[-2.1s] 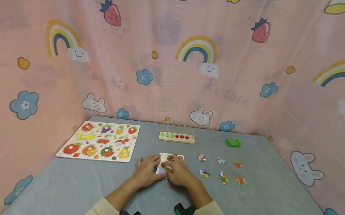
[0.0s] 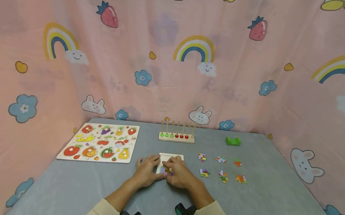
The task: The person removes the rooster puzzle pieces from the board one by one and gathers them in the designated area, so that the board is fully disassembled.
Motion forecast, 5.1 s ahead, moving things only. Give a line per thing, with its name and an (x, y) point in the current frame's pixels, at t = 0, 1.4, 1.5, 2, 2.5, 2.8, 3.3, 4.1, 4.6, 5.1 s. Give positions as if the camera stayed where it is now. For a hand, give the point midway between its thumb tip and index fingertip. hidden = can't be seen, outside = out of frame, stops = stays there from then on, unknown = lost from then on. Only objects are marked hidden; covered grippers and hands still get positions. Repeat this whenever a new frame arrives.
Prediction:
purple and yellow corner puzzle piece: (164, 170) (205, 170) (207, 173) (209, 183) (207, 187) (206, 190) stops
right hand: (169, 167) (211, 169) (213, 171) (214, 181) (212, 186) (212, 188) (213, 188) (207, 162) (195, 151) (181, 153)

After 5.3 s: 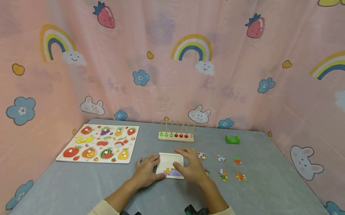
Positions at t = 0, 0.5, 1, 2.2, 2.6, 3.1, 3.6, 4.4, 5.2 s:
yellow and purple edge puzzle piece: (169, 171) (169, 171) (169, 171) (169, 171) (176, 168) (188, 167) (206, 171) (226, 183) (227, 190)
right hand: (178, 156) (176, 164) (176, 171) (176, 171) (182, 168) (194, 166) (210, 170) (229, 182) (230, 189)

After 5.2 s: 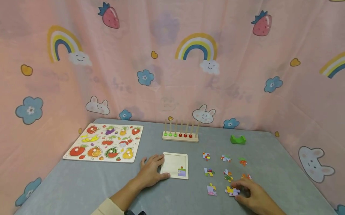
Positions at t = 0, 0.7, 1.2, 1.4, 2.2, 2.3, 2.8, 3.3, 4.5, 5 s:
purple and green corner puzzle piece: (182, 172) (182, 172) (182, 172) (182, 172) (182, 172) (182, 171) (183, 172) (182, 171) (203, 168) (227, 169)
right hand: (235, 190) (230, 175) (201, 161) (193, 159) (184, 165) (185, 166) (184, 170) (186, 170) (206, 166) (230, 168)

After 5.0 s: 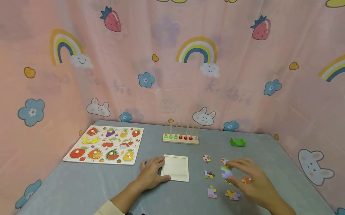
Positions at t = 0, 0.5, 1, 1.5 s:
purple and green corner puzzle piece: (227, 171) (244, 178) (248, 184) hidden
right hand: (230, 170) (247, 177) (252, 182) unknown

